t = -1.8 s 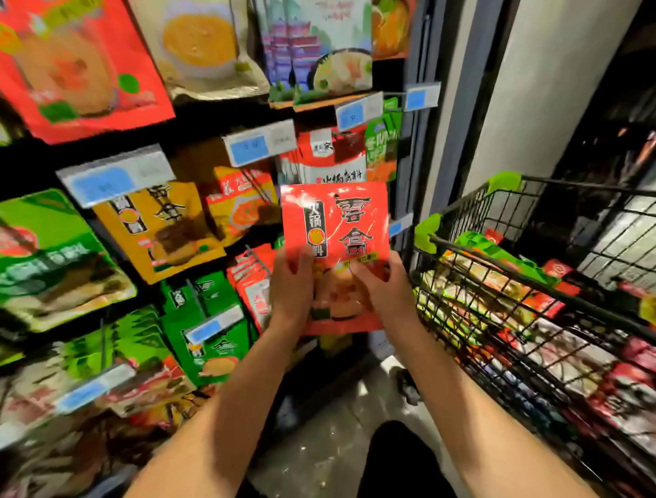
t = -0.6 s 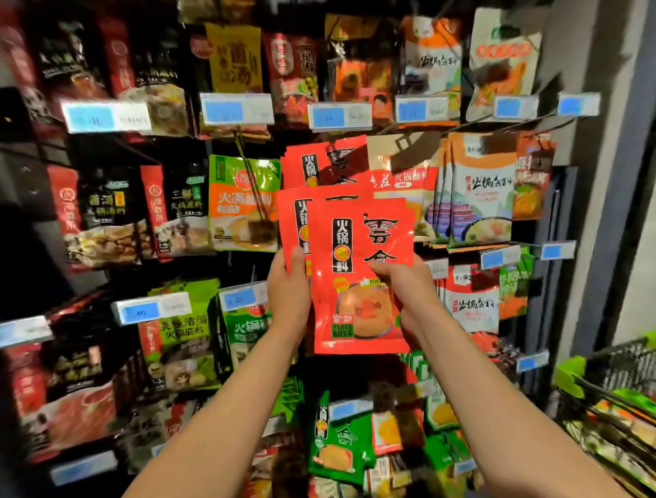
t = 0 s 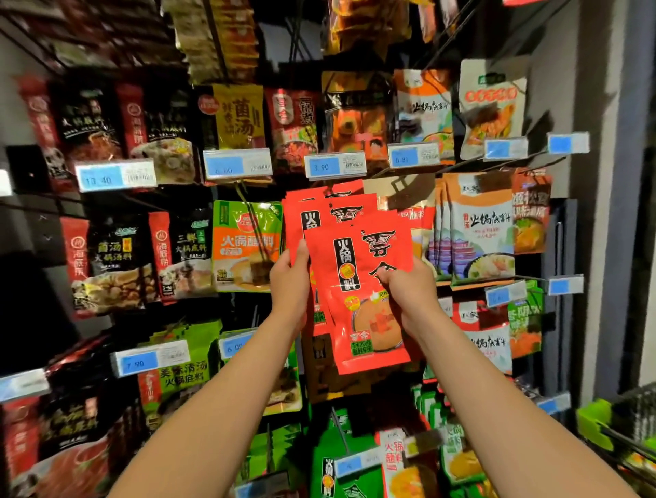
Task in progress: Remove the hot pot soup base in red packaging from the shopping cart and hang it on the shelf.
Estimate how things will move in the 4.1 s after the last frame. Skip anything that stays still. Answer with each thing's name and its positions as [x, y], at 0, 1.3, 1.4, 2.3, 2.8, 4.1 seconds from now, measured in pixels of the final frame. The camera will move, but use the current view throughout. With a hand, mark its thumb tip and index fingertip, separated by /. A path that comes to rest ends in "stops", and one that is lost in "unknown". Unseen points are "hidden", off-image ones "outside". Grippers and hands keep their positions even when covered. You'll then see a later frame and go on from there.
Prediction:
bunch of red hot pot packets: [361, 287] [353, 260] [349, 257] [350, 265] [353, 265] [352, 257]
left hand: [305, 242]/[316, 244] [300, 210]/[305, 235] [299, 210]/[306, 232] [307, 244]/[296, 235] [311, 226]/[317, 233] [301, 210]/[311, 228]
right hand: [380, 279]/[380, 268] [373, 251]/[371, 242] [371, 246]/[368, 238] [363, 257]/[366, 242] [371, 253]/[374, 240] [374, 245]/[368, 240]

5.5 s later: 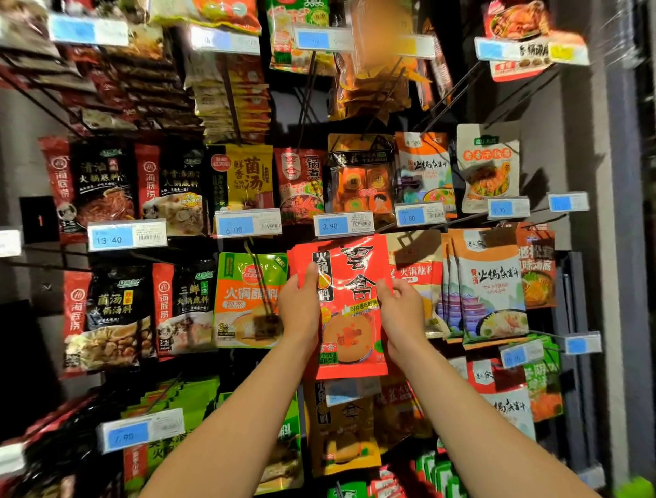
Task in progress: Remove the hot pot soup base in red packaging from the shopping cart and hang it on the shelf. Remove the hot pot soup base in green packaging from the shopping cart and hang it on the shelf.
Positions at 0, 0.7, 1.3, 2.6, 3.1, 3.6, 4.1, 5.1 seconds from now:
bunch of red hot pot packets: [346, 306] [344, 305] [345, 302] [374, 330] [374, 330] hidden hidden hidden
left hand: [313, 258]/[320, 284] [311, 262]/[320, 274] [319, 273]/[313, 276] outside/[521, 496] outside outside outside outside
right hand: [376, 277]/[372, 281] [378, 276]/[373, 279] [375, 285]/[380, 283] [542, 480]/[537, 488] outside outside outside outside

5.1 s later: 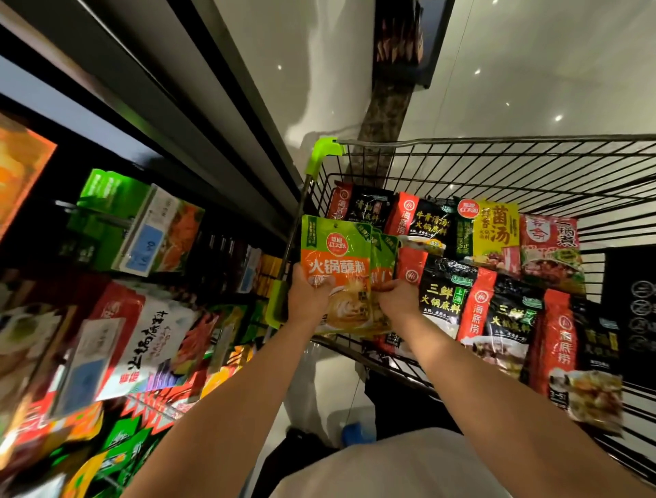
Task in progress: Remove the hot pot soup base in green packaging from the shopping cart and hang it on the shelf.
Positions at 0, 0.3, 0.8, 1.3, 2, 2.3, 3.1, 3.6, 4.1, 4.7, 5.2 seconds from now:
bunch of green-orange hot pot packets: [342, 275] [341, 274] [373, 259] [340, 267] [339, 270] [340, 270] [351, 271] [349, 270] [346, 272] [363, 266] [351, 262]
left hand: [334, 277]/[316, 266] [331, 278]/[314, 265] [323, 263]/[318, 254] [332, 262]/[311, 254] [330, 261]/[308, 259] [329, 264]/[313, 261] [339, 270]/[324, 268] [337, 267]/[320, 263] [335, 266]/[318, 263] [329, 263]/[312, 258] [303, 250]/[298, 246]
right hand: [372, 295]/[374, 293] [378, 294]/[371, 286] [411, 280]/[406, 264] [379, 281]/[372, 278] [367, 273]/[369, 272] [378, 276]/[377, 273] [418, 289]/[405, 267] [375, 289]/[396, 280] [379, 279]/[384, 279] [411, 259]/[403, 257] [359, 268]/[372, 252]

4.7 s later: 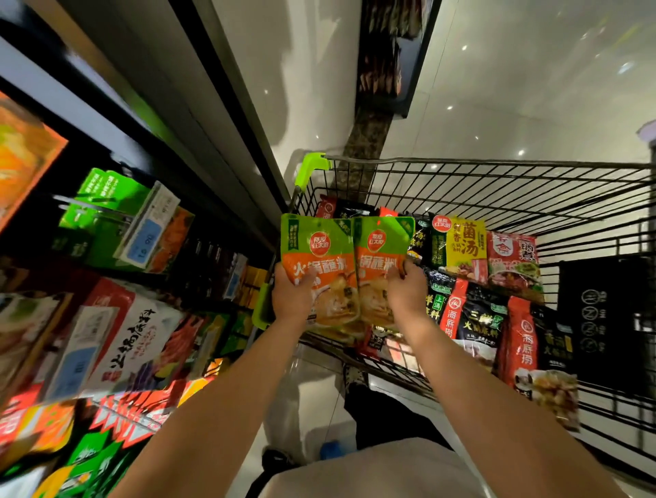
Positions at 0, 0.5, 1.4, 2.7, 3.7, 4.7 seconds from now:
bunch of green-orange hot pot packets: [346, 271] [336, 267] [214, 438] outside outside outside
left hand: [315, 266]/[299, 262] [293, 250]/[287, 247] [159, 465]/[157, 439] unknown
right hand: [392, 264]/[384, 262] [344, 266]/[357, 253] [226, 439]/[228, 440] outside unknown

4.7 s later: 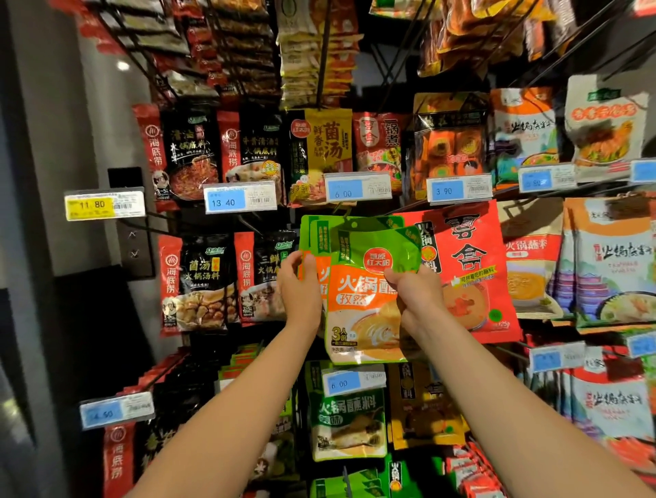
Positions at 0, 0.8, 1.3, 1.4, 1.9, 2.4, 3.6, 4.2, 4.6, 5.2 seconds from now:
bunch of green-orange hot pot packets: [367, 290] [371, 294] [372, 285] [373, 287] [361, 284] [353, 286] [349, 273] [343, 268] [341, 261] [342, 258]
left hand: [310, 255]/[306, 254] [315, 236]/[306, 242] [320, 231]/[321, 247] [320, 234]/[320, 253] [313, 237]/[310, 246] [321, 246]/[328, 260] [336, 274]/[326, 275] [336, 278]/[316, 278] [336, 291]/[296, 281] [544, 408]/[553, 407]
right hand: [382, 276]/[384, 267] [384, 272]/[386, 259] [388, 261]/[391, 253] [388, 262]/[392, 255] [376, 255]/[374, 251] [366, 254]/[365, 251] [375, 275]/[376, 266] [362, 281]/[368, 275] [354, 287]/[359, 282] [599, 432]/[595, 431]

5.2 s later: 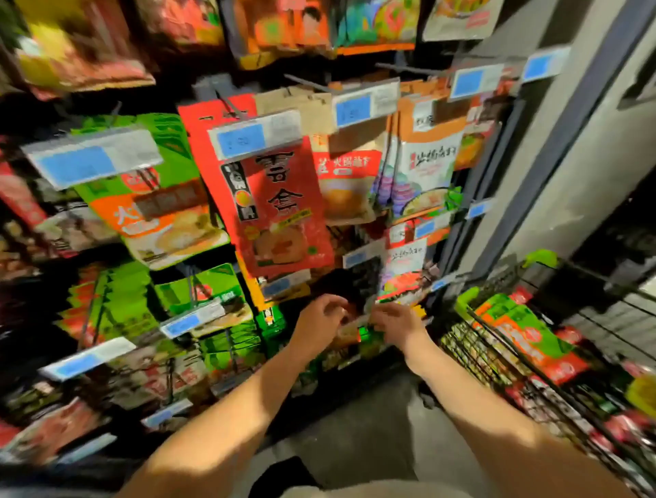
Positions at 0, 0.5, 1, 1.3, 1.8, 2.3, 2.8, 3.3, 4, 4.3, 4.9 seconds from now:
bunch of green-orange hot pot packets: [528, 337] [528, 337] [528, 337] [532, 339] [534, 335] [522, 324] [510, 329] [549, 330] [522, 317] [514, 330] [524, 323]
left hand: [342, 309]/[348, 306] [458, 338]/[473, 337] [524, 338]/[532, 339] [527, 345]/[520, 340] [534, 332]/[504, 316] [512, 317]/[505, 304] [502, 318]/[491, 304] [513, 302]/[511, 292] [518, 308]/[507, 297] [511, 319]/[495, 308] [519, 315]/[506, 306]
right hand: [370, 317]/[369, 316] [514, 367]/[503, 354] [535, 351]/[532, 344] [521, 340]/[546, 371] [550, 353]/[553, 348] [529, 346]/[528, 344] [516, 353]/[519, 360] [580, 352]/[583, 347] [539, 355]/[535, 348] [519, 350]/[519, 348] [543, 342]/[544, 343]

